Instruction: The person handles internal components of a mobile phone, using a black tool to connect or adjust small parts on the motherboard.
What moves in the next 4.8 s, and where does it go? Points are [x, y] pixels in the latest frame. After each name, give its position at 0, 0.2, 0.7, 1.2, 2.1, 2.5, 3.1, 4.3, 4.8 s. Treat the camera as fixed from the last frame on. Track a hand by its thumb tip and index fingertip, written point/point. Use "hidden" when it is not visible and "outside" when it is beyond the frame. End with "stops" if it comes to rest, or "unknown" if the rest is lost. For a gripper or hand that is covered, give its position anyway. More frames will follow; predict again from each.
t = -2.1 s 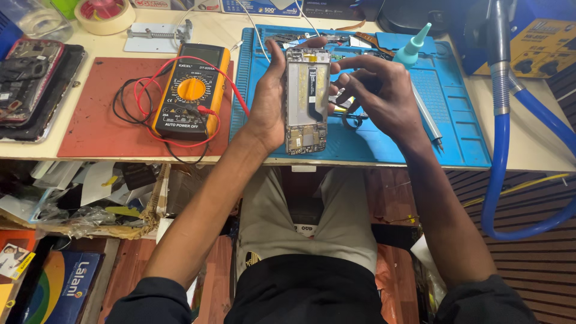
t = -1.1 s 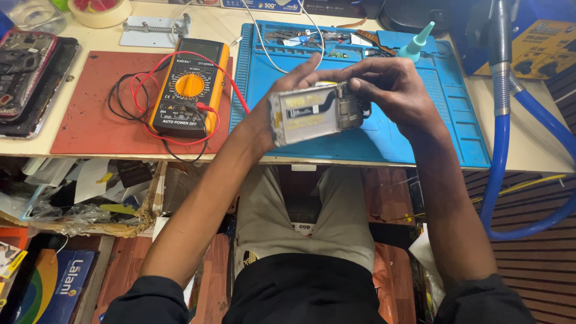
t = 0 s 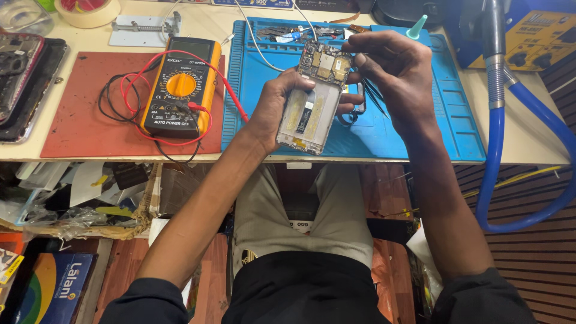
opened silver phone chassis: [314, 98] [316, 102] [317, 115] [309, 108] stops
phone motherboard: [325, 63] [325, 66] [325, 81] [310, 74] [308, 73] [308, 73] [308, 70] [311, 75] [312, 76]
black tweezers: [373, 95] [375, 94] [374, 94] [371, 74] hidden hidden hidden [365, 76] [367, 75]
left hand: [309, 80]/[344, 64] [313, 98]/[343, 60] [316, 80]/[340, 56] [274, 42]/[325, 44] [279, 46]/[325, 51] [280, 44]/[325, 53] [274, 41]/[324, 48] [280, 44]/[331, 59] [282, 42]/[327, 56]
right hand: [355, 57]/[353, 40] [355, 58]/[354, 40] [352, 58]/[349, 46] [339, 69]/[337, 56] [340, 72]/[336, 59] [340, 73]/[335, 62] [339, 66]/[336, 58] [337, 74]/[338, 67] [336, 71]/[338, 62]

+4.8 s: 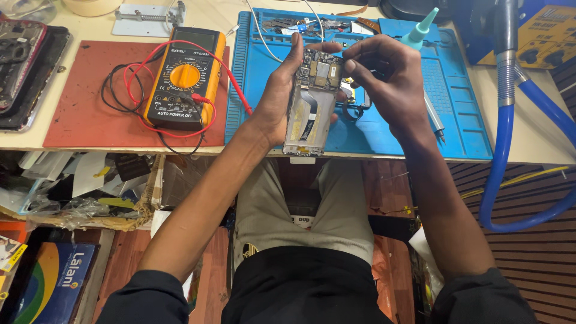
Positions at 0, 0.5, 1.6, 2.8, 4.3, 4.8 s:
phone motherboard: [320, 70] [322, 75] [321, 76] [319, 80] [321, 82] [325, 82]
black tweezers: [378, 70] [370, 73] [363, 79] hidden [372, 76] [359, 79]
left hand: [291, 34]/[337, 50] [291, 41]/[334, 59] [291, 42]/[339, 73] [293, 43]/[336, 79] [289, 47]/[333, 71] [296, 47]/[342, 77]
right hand: [345, 65]/[347, 56] [343, 65]/[341, 55] [340, 67]/[338, 61] [332, 78]/[334, 70] [343, 65]/[338, 55] [340, 74]/[340, 70]

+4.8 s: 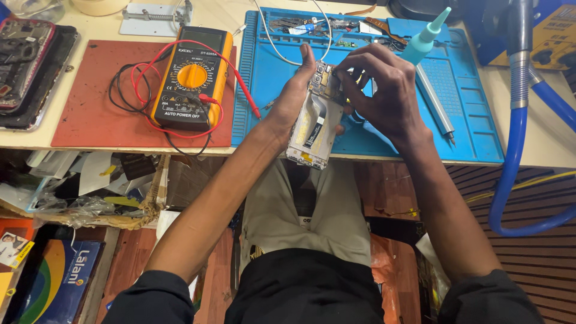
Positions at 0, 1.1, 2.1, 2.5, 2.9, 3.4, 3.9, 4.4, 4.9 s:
black tweezers: [364, 80] [361, 81] [365, 76] [366, 74] [346, 75] [349, 76] [349, 71] [351, 70] [375, 69]
left hand: [300, 48]/[345, 78] [305, 51]/[343, 84] [303, 54]/[345, 86] [297, 52]/[339, 76] [293, 48]/[334, 71] stops
right hand: [345, 75]/[344, 71] [341, 79]/[344, 71] [342, 79]/[346, 75] [344, 69]/[347, 67] [354, 62]/[347, 71] [367, 58]/[357, 68] [376, 52]/[365, 62] [378, 56]/[370, 59] [357, 66]/[376, 52]

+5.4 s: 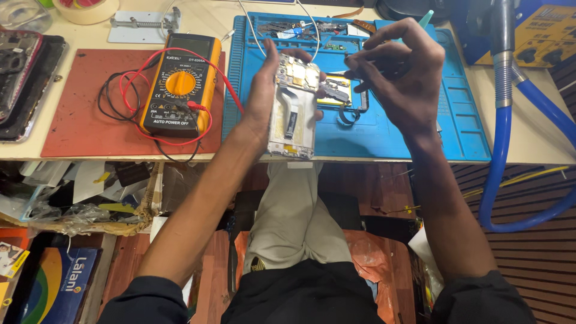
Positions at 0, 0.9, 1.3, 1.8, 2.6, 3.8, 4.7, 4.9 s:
phone motherboard: [298, 73] [301, 70] [305, 72] [307, 75] [327, 54] [327, 62] [329, 65] [331, 65]
black tweezers: [378, 62] [347, 74] [368, 82] [365, 83] [371, 98] hidden [375, 98] [378, 98]
left hand: [263, 40]/[306, 58] [269, 34]/[313, 53] [271, 37]/[318, 56] [275, 40]/[320, 61] [268, 36]/[319, 52] [287, 54]/[283, 44] [277, 43]/[282, 29] [297, 53]/[304, 48]
right hand: [353, 58]/[370, 45] [343, 80]/[349, 66] [333, 79]/[335, 54] [321, 96]/[332, 64] [348, 64]/[352, 52] [351, 62]/[347, 48] stops

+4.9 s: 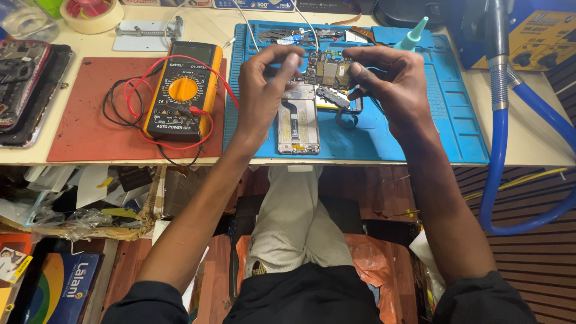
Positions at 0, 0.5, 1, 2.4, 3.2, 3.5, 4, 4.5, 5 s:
phone motherboard: [329, 70] [321, 70] [316, 77] [312, 68] [316, 74] [317, 76] [312, 68] [313, 67] [320, 76]
black tweezers: [375, 103] hidden hidden hidden hidden hidden hidden hidden [372, 90]
left hand: [296, 59]/[303, 55] [300, 57]/[322, 64] [295, 58]/[321, 69] [314, 70]/[325, 72] [319, 79]/[327, 81] [319, 80]/[328, 82] [308, 68]/[323, 72] [306, 68]/[317, 69] [314, 70]/[322, 52]
right hand: [351, 68]/[347, 54] [334, 80]/[336, 58] [346, 66]/[346, 52] [326, 89]/[332, 78] [325, 92]/[327, 81] [327, 91]/[327, 82] [332, 88]/[326, 73] [329, 90]/[332, 57] [336, 76]/[343, 62]

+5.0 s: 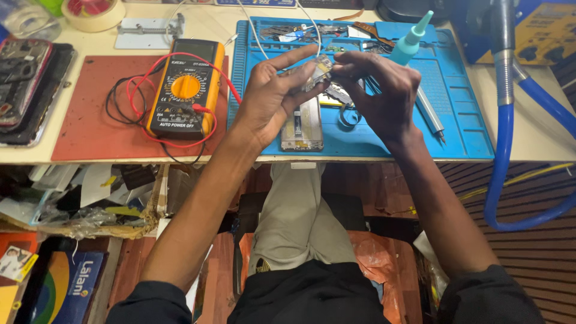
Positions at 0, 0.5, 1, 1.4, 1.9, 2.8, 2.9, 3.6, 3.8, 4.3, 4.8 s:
phone motherboard: [319, 72] [310, 76] [313, 70] [317, 71] [307, 61] [308, 70] [308, 69] [297, 66] [292, 67] [292, 70] [312, 72]
left hand: [312, 66]/[320, 48] [314, 74]/[320, 52] [317, 73]/[322, 57] [314, 66]/[322, 53] [314, 67]/[310, 47] [316, 77]/[310, 58] [316, 75]/[309, 57] [303, 71]/[297, 44] [300, 71]/[300, 45] [300, 73]/[303, 51] [316, 65]/[325, 67]
right hand: [335, 72]/[342, 57] [343, 65]/[343, 50] [337, 79]/[337, 62] [338, 72]/[342, 67] [328, 80]/[335, 69] [328, 83]/[336, 76] [328, 82]/[335, 75] [332, 78]/[334, 66] [335, 81]/[335, 69] [329, 104]/[325, 93] [340, 62]/[340, 56]

